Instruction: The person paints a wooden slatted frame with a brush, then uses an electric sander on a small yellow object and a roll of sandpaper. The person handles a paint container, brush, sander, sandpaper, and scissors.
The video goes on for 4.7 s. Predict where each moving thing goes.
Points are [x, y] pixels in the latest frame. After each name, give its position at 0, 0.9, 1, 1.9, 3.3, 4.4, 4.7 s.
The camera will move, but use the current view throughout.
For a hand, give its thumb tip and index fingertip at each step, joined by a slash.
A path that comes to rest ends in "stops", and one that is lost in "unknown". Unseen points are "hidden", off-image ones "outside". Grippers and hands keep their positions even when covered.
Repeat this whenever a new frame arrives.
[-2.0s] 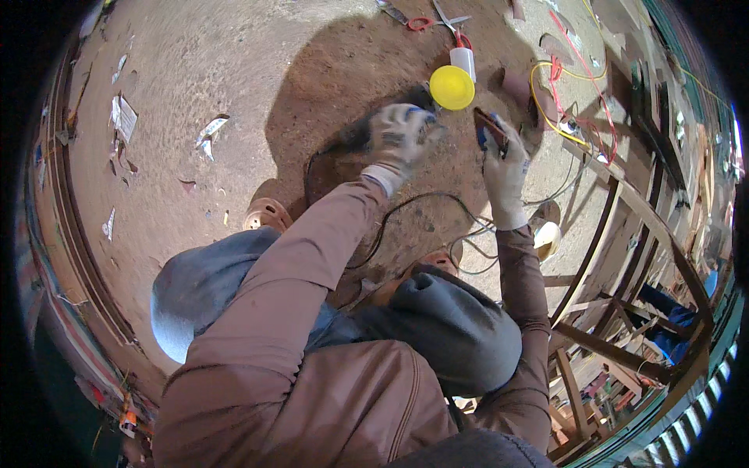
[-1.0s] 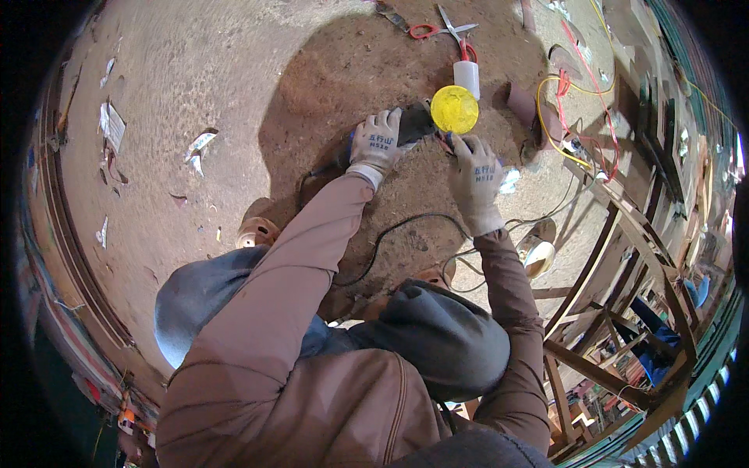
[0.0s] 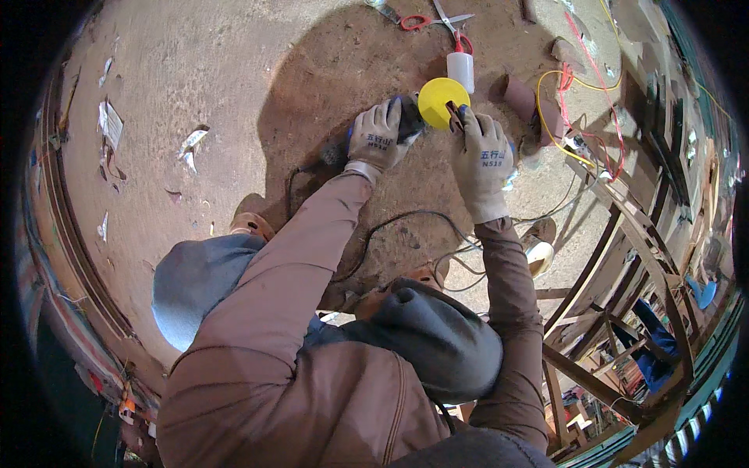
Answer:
angle grinder with yellow disc: [398, 122] [397, 124] [397, 124] [398, 124] [382, 125] stops
small folded sandpaper piece: [454, 115] [450, 120] [449, 119] [446, 118] [429, 117] [438, 114] [435, 114]
right hand: [457, 132]/[465, 111] [457, 123]/[463, 122] [456, 122]/[463, 122] [452, 124]/[458, 122] [422, 129]/[429, 119] [432, 131]/[438, 118] [430, 130]/[437, 118]

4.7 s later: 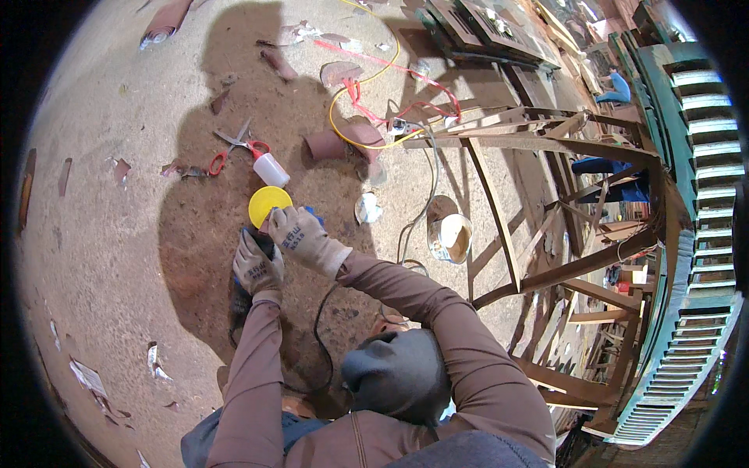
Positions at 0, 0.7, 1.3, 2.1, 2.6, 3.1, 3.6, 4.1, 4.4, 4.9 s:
angle grinder with yellow disc: [256, 250] [255, 250] [256, 255] [263, 251] [276, 259] [310, 281] [291, 293] stops
small folded sandpaper piece: [269, 222] [270, 223] [270, 235] [395, 296] stops
left hand: [271, 247]/[244, 230] [272, 249]/[243, 229] [272, 251]/[243, 233] [263, 246]/[232, 226] [274, 263]/[248, 246] [308, 289]/[283, 264] [247, 336]/[230, 308] [269, 336]/[252, 321] [217, 312]/[197, 304] [183, 306]/[167, 308]
right hand: [281, 232]/[278, 220] [281, 234]/[279, 225] [283, 244]/[280, 233] [387, 310]/[403, 283] [397, 283]/[410, 262] [365, 263]/[371, 238] [381, 266]/[383, 240] [402, 263]/[396, 239] [357, 227]/[334, 201] [235, 277]/[214, 265]

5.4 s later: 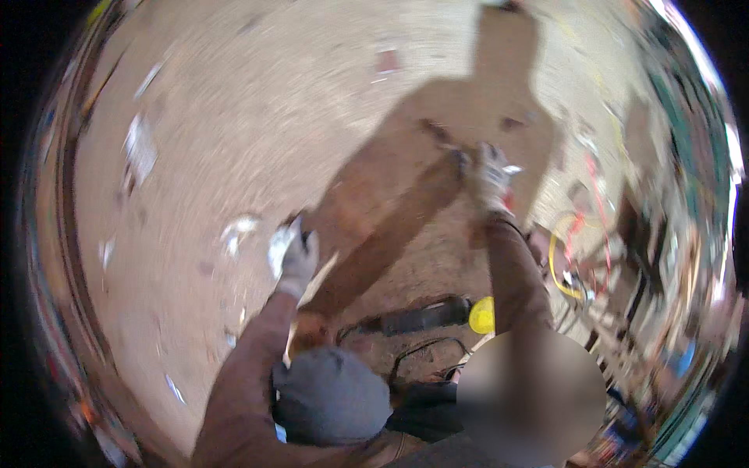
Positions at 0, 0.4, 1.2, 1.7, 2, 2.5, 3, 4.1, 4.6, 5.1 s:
large red sandpaper roll: outside outside outside outside outside outside [471, 38] [480, 220] [427, 205] [454, 229]
left hand: [311, 235]/[297, 219] [292, 241]/[276, 225] [466, 82]/[463, 64] [455, 105]/[455, 83] outside [439, 7]/[434, 8] [310, 113]/[294, 103] [363, 288]/[358, 287] [365, 194]/[343, 166] [398, 286]/[407, 245]
right hand: [462, 158]/[476, 147] [466, 127]/[494, 128] [454, 133]/[476, 129] unknown

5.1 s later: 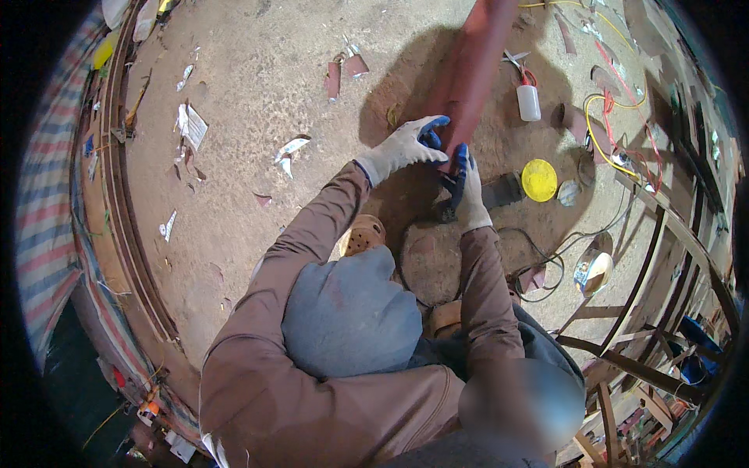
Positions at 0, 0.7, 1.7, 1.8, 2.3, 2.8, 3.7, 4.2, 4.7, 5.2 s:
large red sandpaper roll: [472, 76] [471, 75] [442, 126] [453, 122] [457, 117] [472, 63] [426, 189] [421, 203] [490, 197] [540, 190]
left hand: [445, 158]/[445, 123] [441, 100]/[424, 96] [411, 155]/[408, 110] [410, 152]/[402, 107] [382, 159]/[369, 111] [335, 148]/[311, 97] [311, 196]/[330, 166] [423, 233]/[425, 205] [447, 202]/[462, 169] [480, 146]/[482, 147]
right hand: [464, 148]/[454, 149] [429, 159]/[428, 155] [465, 139]/[485, 136] [465, 150]/[482, 145] [451, 141]/[495, 140] [523, 108]/[471, 91] [440, 211]/[444, 201] [479, 198]/[476, 185] [469, 207]/[455, 201] [465, 203]/[455, 197]

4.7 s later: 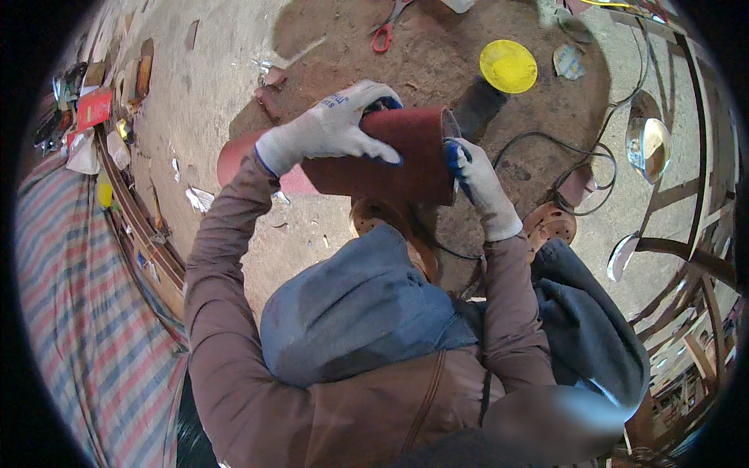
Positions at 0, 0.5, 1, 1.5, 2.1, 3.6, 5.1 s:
angle grinder with yellow disc: [479, 105] [479, 105] [479, 105] [505, 123] [503, 107] [502, 80] [502, 80]
large red sandpaper roll: [357, 158] [357, 134] [397, 120] [457, 125] [427, 152] [385, 125] [386, 150]
left hand: [394, 159]/[398, 111] [395, 77]/[411, 73] [502, 59]/[502, 43] [427, 118]/[457, 81] [358, 260]/[395, 198] [475, 40]/[471, 26] [475, 89]/[494, 81]
right hand: [440, 144]/[429, 142] [417, 148]/[410, 145] [495, 108]/[492, 107] [560, 130]/[547, 125] [470, 109]/[494, 122] [495, 142]/[485, 142] [478, 103]/[478, 95]

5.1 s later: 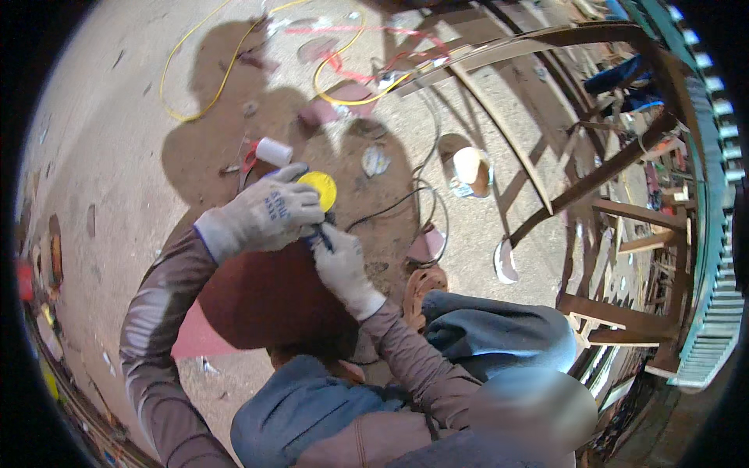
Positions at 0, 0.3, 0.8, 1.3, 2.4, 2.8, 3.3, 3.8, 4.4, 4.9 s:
large red sandpaper roll: [269, 298] [265, 320] [160, 330] [93, 412] [137, 340] [139, 332] [148, 318] [107, 330] [132, 200] [140, 204]
long sandpaper strip: hidden hidden hidden hidden hidden hidden [133, 316] [58, 372] hidden outside
left hand: [306, 231]/[315, 220] [293, 262]/[293, 248] [94, 281]/[99, 250] [74, 259]/[67, 241] [144, 339]/[140, 340] [140, 310]/[138, 316] [104, 282]/[98, 289] unknown
right hand: [315, 238]/[313, 232] [296, 270]/[289, 261] [136, 262]/[130, 260] [97, 263]/[97, 257] [158, 347]/[156, 335] [174, 333]/[171, 319] [223, 400]/[190, 398] [259, 73]/[252, 81] outside [242, 218]/[241, 203]

